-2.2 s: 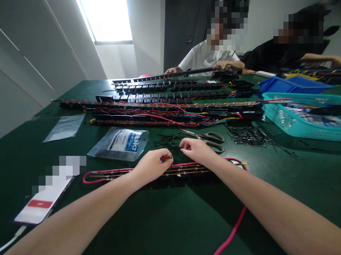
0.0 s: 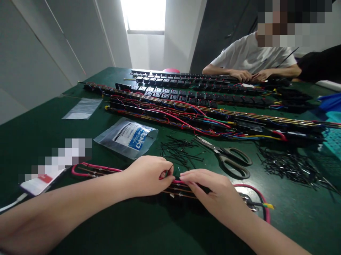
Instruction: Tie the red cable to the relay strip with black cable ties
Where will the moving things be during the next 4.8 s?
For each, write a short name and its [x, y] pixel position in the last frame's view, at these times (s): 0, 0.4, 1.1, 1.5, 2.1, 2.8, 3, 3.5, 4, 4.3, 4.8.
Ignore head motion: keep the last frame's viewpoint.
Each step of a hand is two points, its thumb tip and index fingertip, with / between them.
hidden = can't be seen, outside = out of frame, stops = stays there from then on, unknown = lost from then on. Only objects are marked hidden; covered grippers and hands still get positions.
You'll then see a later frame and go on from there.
black cable tie: [178, 178] [178, 179] [177, 180] [186, 172] [190, 168] [190, 171] [189, 172] [189, 175] [191, 177] [195, 169] [201, 175]
left hand: [171, 176]/[169, 178] [174, 174]/[173, 179] [175, 179]/[178, 183] [171, 180]/[172, 181] [172, 179]/[174, 181] [173, 183]/[177, 181] [173, 183]/[177, 181] [173, 182]/[177, 182] [172, 182]/[178, 181] [171, 180]/[177, 181] [172, 199]/[180, 181]
right hand: [190, 179]/[179, 181] [188, 186]/[177, 186] [188, 190]/[178, 195] [195, 171]/[190, 169] [193, 165]/[193, 164] [190, 169]/[193, 168] [189, 172]/[194, 170] [188, 176]/[192, 175] [193, 175]/[197, 175] [195, 170]/[199, 169] [196, 174]/[197, 174]

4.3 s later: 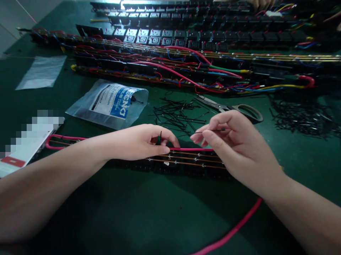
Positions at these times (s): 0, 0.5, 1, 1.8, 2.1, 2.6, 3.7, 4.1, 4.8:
black cable tie: [200, 132] [208, 138] [196, 144] [196, 144] [193, 144] [191, 147] [185, 151] [185, 154] [185, 155]
left hand: [170, 148]/[177, 148] [171, 168]/[180, 148] [170, 163]/[176, 152] [180, 163]/[180, 147] [175, 159]/[175, 150] stops
right hand: [201, 133]/[207, 132] [201, 138]/[203, 139] [195, 142]/[198, 143] [198, 140]/[199, 141] [198, 142]/[203, 144] [194, 145]/[198, 144] [189, 153]/[188, 150] [188, 157]/[187, 158] [190, 159]/[186, 159]

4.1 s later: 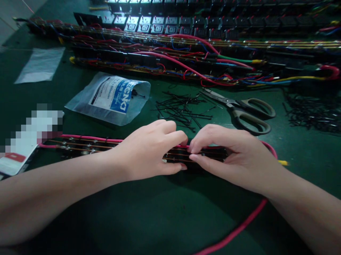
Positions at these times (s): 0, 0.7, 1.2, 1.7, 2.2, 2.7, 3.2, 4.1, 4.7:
black cable tie: [190, 152] [190, 153] [196, 157] [188, 159] [187, 158] [186, 152] [186, 143] stops
left hand: [181, 159]/[179, 147] [179, 159]/[180, 148] [181, 161]/[181, 147] [180, 159]/[179, 147] [181, 160]/[179, 150] [183, 161]/[186, 147] [176, 144]/[188, 136] [179, 143]/[190, 145] [178, 144]/[190, 143]
right hand: [193, 155]/[192, 156] [196, 157]/[192, 157] [202, 161]/[203, 161] [195, 160]/[192, 164] [191, 157]/[189, 162] [190, 153]/[187, 157] [193, 148]/[187, 152] [192, 147]/[190, 152] [192, 146]/[191, 151]

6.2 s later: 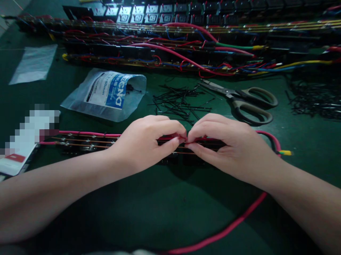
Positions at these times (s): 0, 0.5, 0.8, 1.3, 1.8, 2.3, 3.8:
black cable tie: [186, 141] [186, 140] [190, 139] [192, 135] stops
left hand: [178, 136]/[183, 138] [180, 138]/[185, 140] [181, 137]/[187, 140] [181, 140]/[187, 137] [182, 141]/[189, 134] [182, 142]/[190, 138] [183, 144]/[186, 138]
right hand: [191, 142]/[188, 145] [194, 139]/[190, 144] [199, 137]/[195, 142] [198, 132]/[198, 137] [198, 135]/[197, 139] [199, 136]/[197, 139] [201, 132]/[201, 137]

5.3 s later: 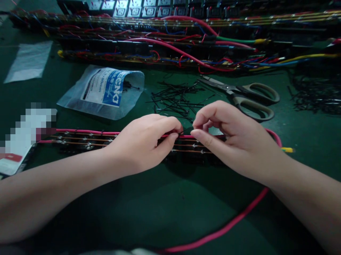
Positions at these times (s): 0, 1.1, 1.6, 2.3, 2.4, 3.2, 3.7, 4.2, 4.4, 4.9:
black cable tie: [182, 134] [183, 131] [180, 129] [185, 130] [186, 128] [185, 129] [183, 129] [182, 130] [185, 127] [183, 126]
left hand: [175, 133]/[179, 135] [182, 125]/[183, 125] [181, 125]/[182, 123] [184, 131]/[185, 130] [186, 132]/[185, 130] [187, 129]/[185, 129] [184, 126]/[182, 127] [184, 123]/[182, 128] [185, 124]/[184, 125] [184, 125]/[184, 125]
right hand: [193, 132]/[196, 130] [185, 153]/[187, 142] [183, 157]/[190, 141] [180, 155]/[190, 143] [182, 153]/[189, 141] [182, 150]/[189, 140] [181, 151]/[189, 142] [181, 151]/[188, 141] [180, 151]/[189, 142] [181, 150]/[187, 139]

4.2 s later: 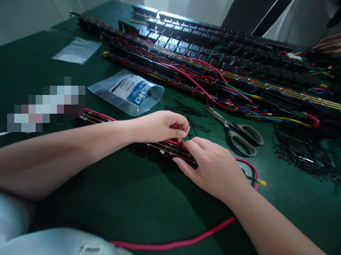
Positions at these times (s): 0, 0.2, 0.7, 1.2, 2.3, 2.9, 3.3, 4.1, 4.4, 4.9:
right hand: [176, 157]/[184, 152] [176, 156]/[185, 153] [176, 156]/[184, 149] [177, 157]/[184, 150] [174, 160]/[180, 144] [176, 160]/[177, 141] [176, 160]/[178, 142] [175, 161]/[181, 144] [175, 161]/[180, 142] [178, 164]/[178, 141]

